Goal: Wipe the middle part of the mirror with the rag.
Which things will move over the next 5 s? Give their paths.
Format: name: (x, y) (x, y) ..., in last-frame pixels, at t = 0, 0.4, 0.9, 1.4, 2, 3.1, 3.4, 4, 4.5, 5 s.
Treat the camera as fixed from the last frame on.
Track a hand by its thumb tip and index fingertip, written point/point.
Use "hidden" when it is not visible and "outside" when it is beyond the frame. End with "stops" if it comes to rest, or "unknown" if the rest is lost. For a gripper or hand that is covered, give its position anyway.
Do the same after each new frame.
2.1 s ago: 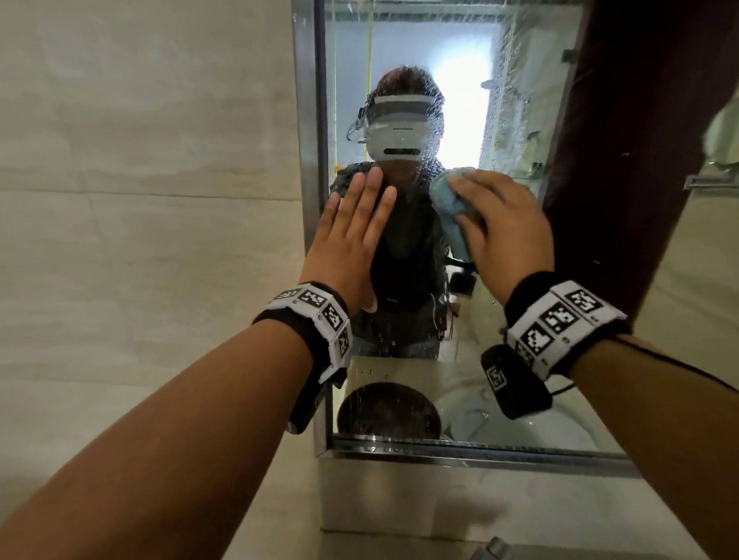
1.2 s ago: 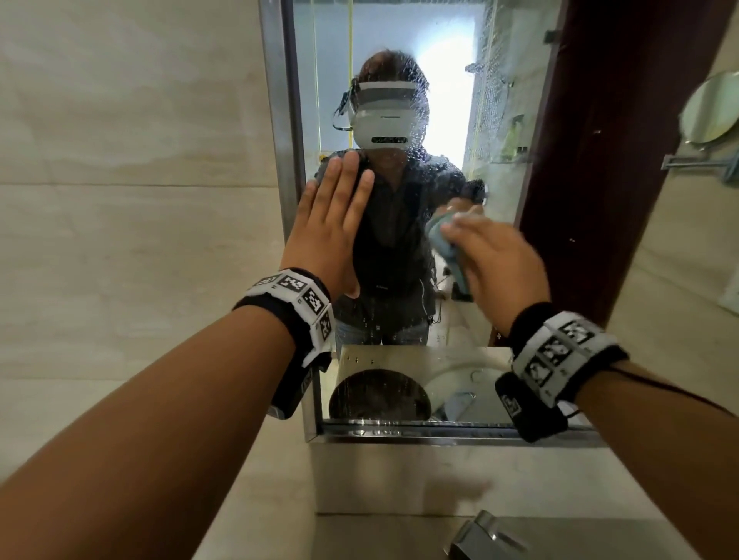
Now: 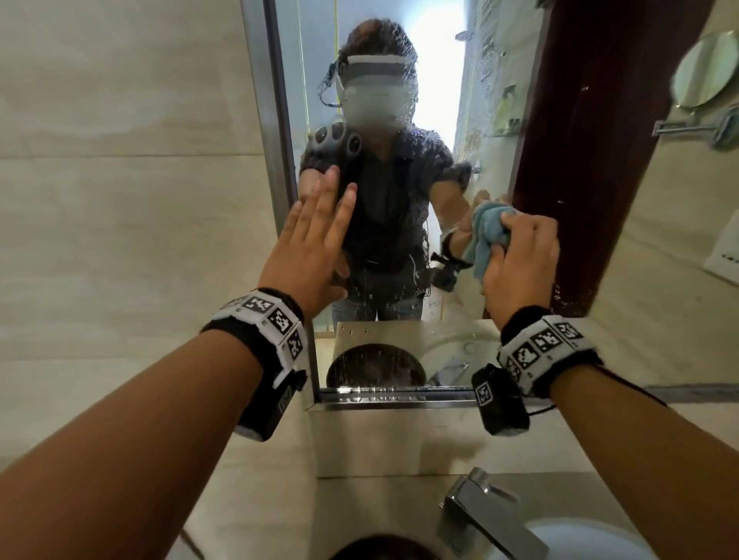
light blue rag: (491, 231) (432, 215) (398, 198) (425, 170) (377, 194) (349, 215) (371, 302) (361, 297) (383, 291) (378, 250)
left hand: (346, 294)/(348, 190) (343, 293)/(344, 200) (338, 286)/(343, 201) (346, 292)/(342, 202) (341, 288)/(341, 201) (296, 303)/(305, 230) (288, 298)/(303, 229) (308, 278)/(305, 204) (386, 312)/(369, 258) (382, 261)/(373, 229)
right hand: (498, 247)/(502, 224) (438, 227)/(436, 197) (406, 212)/(396, 184) (434, 182)/(431, 147) (387, 209)/(378, 178) (359, 229)/(348, 201) (381, 339)/(361, 313) (375, 333)/(352, 298) (397, 299)/(391, 270) (440, 275)/(433, 216)

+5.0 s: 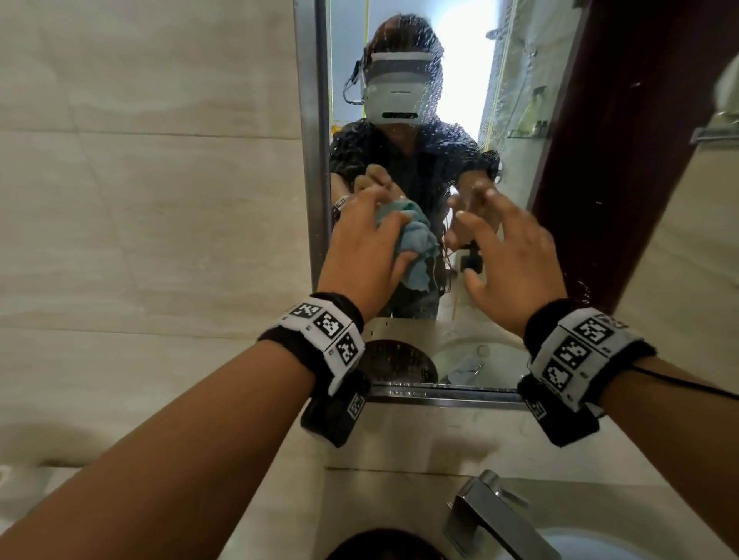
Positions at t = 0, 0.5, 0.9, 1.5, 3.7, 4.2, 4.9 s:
light blue rag: (409, 240) (409, 273) (400, 255) (391, 236) (360, 291) (369, 270) (367, 339)
left hand: (411, 252)/(405, 219) (384, 312)/(406, 271) (391, 284)/(415, 253) (367, 263)/(386, 218) (347, 308)/(363, 285) (352, 308)/(370, 263) (345, 371)/(370, 333)
right hand: (468, 270)/(466, 209) (455, 262)/(465, 193) (456, 262)/(466, 193) (454, 263)/(466, 193) (435, 281)/(421, 220) (420, 315)/(413, 250) (417, 317)/(414, 252)

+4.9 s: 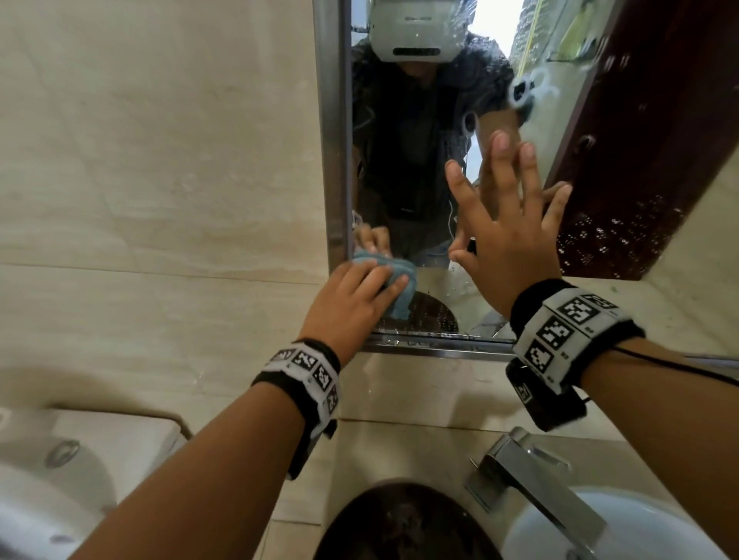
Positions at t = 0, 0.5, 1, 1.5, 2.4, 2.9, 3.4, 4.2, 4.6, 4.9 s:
light blue rag: (390, 282) (401, 244) (409, 202) (406, 208) (406, 250) (404, 273) (389, 325) (389, 333) (411, 296) (399, 266)
left hand: (364, 319)/(394, 274) (374, 282)/(402, 235) (383, 234)/(402, 179) (378, 241)/(403, 186) (383, 272)/(403, 235) (382, 298)/(402, 256) (370, 360)/(392, 316) (373, 363)/(394, 327) (394, 312)/(418, 278) (389, 288)/(404, 250)
right hand: (454, 256)/(459, 166) (455, 253)/(460, 166) (459, 247)/(461, 166) (458, 248)/(459, 166) (464, 273)/(458, 213) (464, 280)/(460, 214) (462, 286)/(457, 215) (454, 297)/(457, 217) (464, 286)/(459, 218) (466, 286)/(457, 219)

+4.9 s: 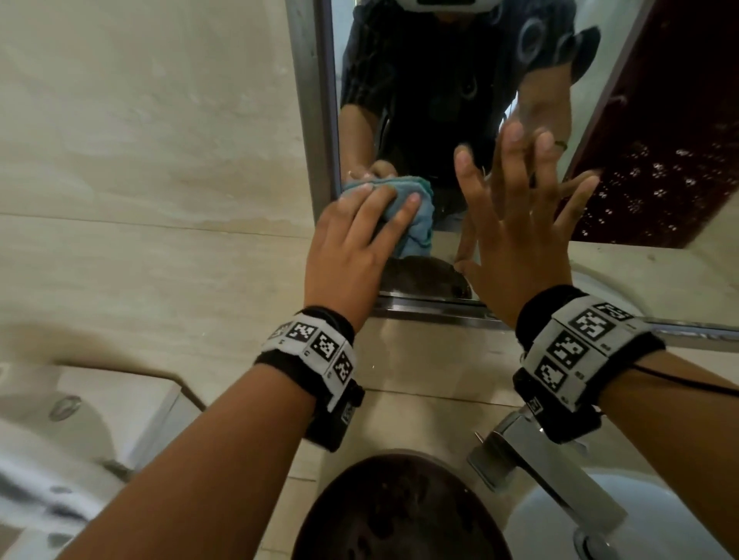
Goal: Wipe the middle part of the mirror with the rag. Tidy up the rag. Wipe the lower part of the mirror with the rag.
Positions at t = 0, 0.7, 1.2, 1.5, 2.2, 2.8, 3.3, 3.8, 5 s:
light blue rag: (398, 215) (426, 271) (427, 302) (438, 301) (456, 322) (448, 327) (453, 315) (463, 308) (455, 270)
left hand: (386, 242)/(404, 196) (399, 293)/(429, 255) (396, 327)/(428, 279) (444, 306)/(440, 267) (409, 320)/(427, 272) (429, 333)/(428, 288) (459, 329)/(433, 280) (454, 320)/(455, 266) (382, 243)/(390, 129)
right hand: (479, 243)/(470, 153) (460, 232)/(471, 154) (465, 264)/(467, 189) (445, 322)/(440, 266) (497, 285)/(505, 297) (490, 301)/(466, 257) (461, 297)/(478, 277) (464, 304)/(457, 241) (440, 288)/(444, 281)

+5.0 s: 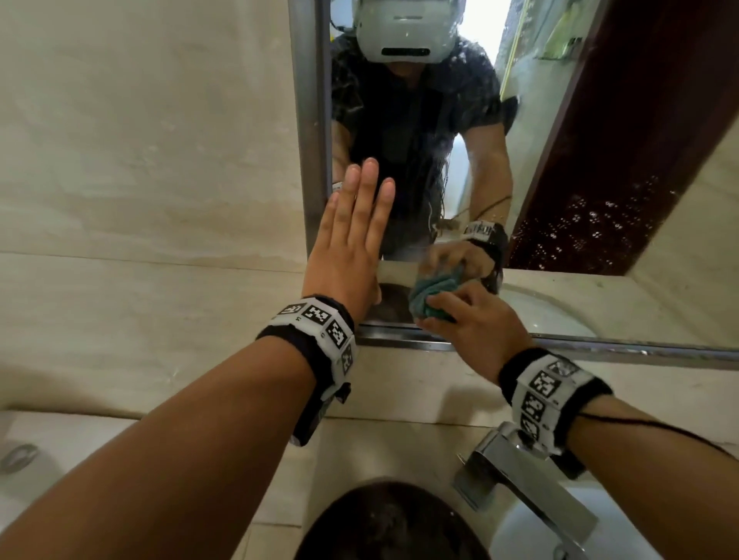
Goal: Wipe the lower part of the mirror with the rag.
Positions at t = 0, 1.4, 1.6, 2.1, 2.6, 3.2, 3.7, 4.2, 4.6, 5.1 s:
light blue rag: (434, 300) (423, 276) (423, 287) (437, 324) (441, 320) (450, 286) (460, 259) (492, 219) (471, 286) (470, 280)
left hand: (367, 276)/(378, 180) (400, 299)/(392, 204) (401, 302)/(390, 205) (355, 290)/(392, 213) (347, 280)/(392, 215) (413, 295)/(414, 184) (419, 297)/(416, 184) stops
right hand: (423, 317)/(425, 310) (432, 305)/(411, 287) (436, 318)/(413, 299) (451, 357)/(425, 340) (462, 362)/(436, 340) (467, 308)/(440, 295) (473, 283)/(447, 263) (495, 245)/(476, 221) (488, 317)/(462, 297) (481, 310)/(457, 293)

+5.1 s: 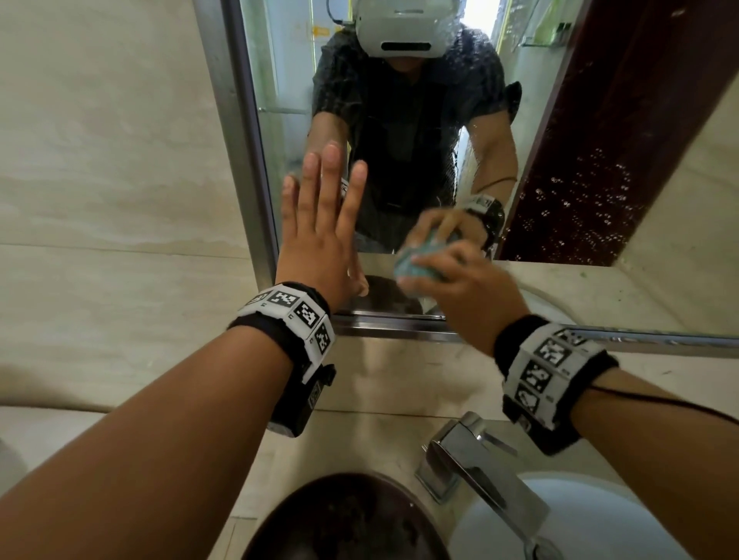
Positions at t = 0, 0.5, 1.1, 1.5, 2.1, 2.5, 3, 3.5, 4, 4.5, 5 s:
light blue rag: (420, 263) (423, 294) (450, 244) (428, 306) (421, 307) (514, 164) (512, 157) (498, 212) (473, 315) (457, 319) (455, 317)
left hand: (368, 286)/(352, 166) (367, 283)/(354, 168) (369, 292)/(352, 170) (369, 290)/(353, 170) (365, 287)/(351, 172) (434, 291)/(437, 178) (436, 294)/(434, 183) (431, 300)/(435, 184) (433, 295)/(436, 191) (427, 301)/(438, 231) (421, 301)/(435, 231)
right hand: (433, 294)/(407, 277) (432, 327)/(408, 306) (463, 280)/(441, 250) (446, 352)/(415, 329) (439, 355)/(411, 331) (515, 196)/(502, 155) (518, 181)/(511, 141) (501, 233)/(492, 201) (490, 353)/(466, 329) (470, 344)/(451, 327) (468, 347)/(453, 325)

